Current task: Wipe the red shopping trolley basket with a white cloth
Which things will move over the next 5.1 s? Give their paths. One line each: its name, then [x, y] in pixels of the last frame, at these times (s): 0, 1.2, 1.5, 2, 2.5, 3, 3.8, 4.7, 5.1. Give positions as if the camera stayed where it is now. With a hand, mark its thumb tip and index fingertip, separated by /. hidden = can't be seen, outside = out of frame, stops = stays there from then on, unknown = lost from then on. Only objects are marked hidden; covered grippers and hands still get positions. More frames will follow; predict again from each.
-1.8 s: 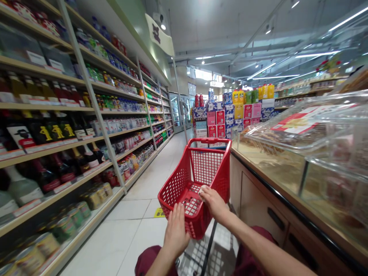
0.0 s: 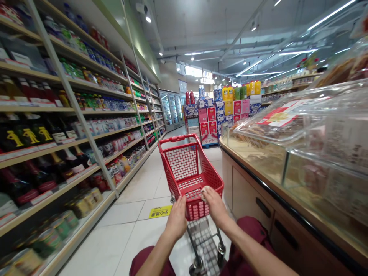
white cloth: [204, 193] [218, 208] [220, 206] [222, 202] [220, 183] [215, 186] [217, 188] [192, 217] [207, 217]
left hand: [180, 220]/[185, 198] [190, 219]/[192, 199] [189, 220]/[191, 200] [187, 222]/[190, 201] [187, 223]/[189, 202] [187, 224]/[189, 204] [186, 223]/[188, 201] [179, 215]/[185, 196] [180, 215]/[186, 198]
right hand: [207, 199]/[201, 193] [222, 211]/[212, 206] [228, 209]/[217, 202] [229, 210]/[218, 201] [227, 195]/[219, 186] [214, 194]/[208, 189] [222, 199]/[215, 194] [192, 225]/[187, 223] [210, 221]/[203, 219]

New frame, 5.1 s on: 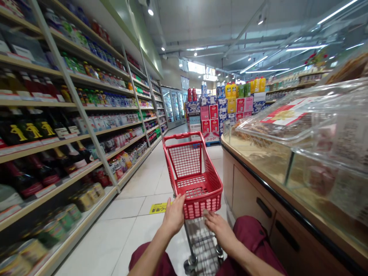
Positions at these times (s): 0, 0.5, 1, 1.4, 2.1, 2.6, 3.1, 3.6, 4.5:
white cloth: [205, 213] [216, 198] [218, 180] [217, 183] [199, 191] [212, 187] [213, 186] [205, 189] [200, 191]
left hand: [178, 211]/[185, 194] [178, 210]/[186, 195] [179, 212]/[186, 197] [179, 214]/[186, 197] [180, 217]/[188, 198] [180, 218]/[187, 198] [181, 219]/[188, 197] stops
right hand: [208, 217]/[201, 214] [223, 208]/[214, 201] [221, 189]/[214, 183] [214, 191]/[209, 186] [206, 196]/[201, 191] [213, 193]/[207, 188] [213, 193]/[208, 187] [207, 196]/[201, 189] [205, 197]/[200, 190]

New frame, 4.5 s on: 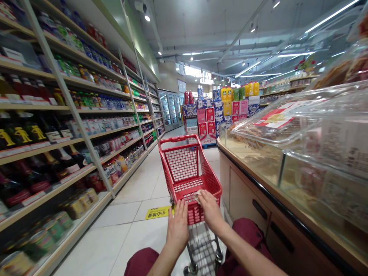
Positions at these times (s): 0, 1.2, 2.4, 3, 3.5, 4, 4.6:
red shopping trolley: [189, 180] [188, 181] [176, 193] [178, 193] [182, 192] stops
white cloth: [197, 196] [205, 193] [215, 194] [204, 186] [212, 175] [229, 180] [210, 183]
left hand: [180, 227]/[186, 203] [177, 206]/[181, 201] [169, 206]/[173, 187] [179, 206]/[178, 187] [174, 205]/[172, 186] [165, 204]/[165, 185] [170, 206]/[170, 187]
right hand: [203, 201]/[197, 195] [209, 199]/[203, 191] [221, 199]/[213, 191] [209, 188]/[202, 183] [219, 180]/[213, 174] [230, 186]/[223, 182] [216, 186]/[210, 183]

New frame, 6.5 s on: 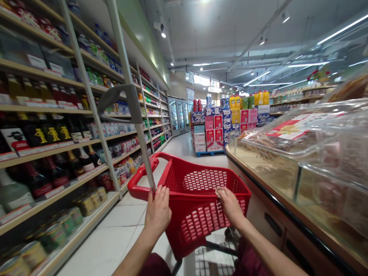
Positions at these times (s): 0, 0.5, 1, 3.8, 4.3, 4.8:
white cloth: [219, 192] [184, 194] [181, 192] hidden [227, 190] [216, 190]
left hand: [168, 205]/[170, 188] [149, 200]/[150, 183] [149, 206]/[156, 187] [182, 211]/[182, 192] stops
right hand: [220, 196]/[214, 192] [185, 198]/[178, 191] [182, 196]/[177, 190] unknown

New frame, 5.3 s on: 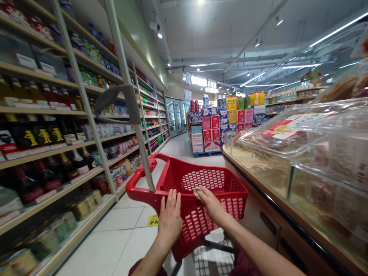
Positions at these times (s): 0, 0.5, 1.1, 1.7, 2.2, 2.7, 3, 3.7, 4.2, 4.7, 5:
white cloth: [197, 192] [191, 192] [158, 188] [136, 166] [158, 232] [171, 205] [184, 215] [211, 213] [224, 206] [226, 190] [236, 195]
left hand: [179, 214]/[180, 194] [161, 205]/[162, 188] [136, 204]/[143, 186] [134, 209]/[142, 187] [136, 209]/[143, 187] [147, 210]/[152, 190] [171, 212]/[176, 193] [183, 209]/[186, 192] [189, 208]/[192, 192] [193, 208]/[195, 192] [194, 209]/[195, 193]
right hand: [204, 198]/[197, 192] [194, 197]/[187, 192] [161, 185]/[151, 180] [141, 179]/[133, 174] [159, 236]/[152, 233] [177, 217]/[170, 211] [187, 218]/[180, 213] [213, 214]/[205, 209] [228, 213]/[219, 206] [233, 207]/[225, 199] [243, 210]/[234, 199]

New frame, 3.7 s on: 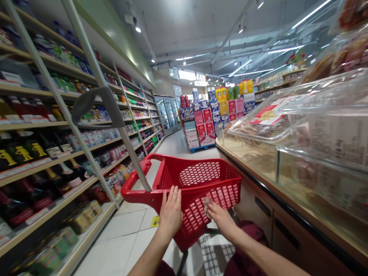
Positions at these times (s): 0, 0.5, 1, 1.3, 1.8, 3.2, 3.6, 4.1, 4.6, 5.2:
red shopping trolley: [190, 195] [190, 193] [187, 191] [186, 190] [187, 191] [188, 193] [187, 193] [187, 196] [186, 198] [183, 202]
white cloth: [207, 205] [219, 196] [220, 181] [230, 184] [237, 179] [192, 187] [180, 191] [162, 214] [137, 193] [117, 147]
left hand: [178, 206]/[180, 188] [185, 204]/[186, 187] [188, 203]/[189, 187] [189, 204]/[190, 188] [189, 205]/[189, 188] [167, 208]/[168, 189] [151, 208]/[151, 189] [136, 210]/[137, 191] [135, 211]/[137, 190] [139, 212]/[140, 191]
right hand: [209, 206]/[201, 202] [224, 202]/[215, 197] [228, 196]/[219, 189] [238, 197]/[228, 188] [245, 193]/[235, 185] [202, 204]/[192, 198] [189, 206]/[180, 201] [165, 217]/[155, 214] [143, 201]/[135, 197] [129, 162]/[115, 162]

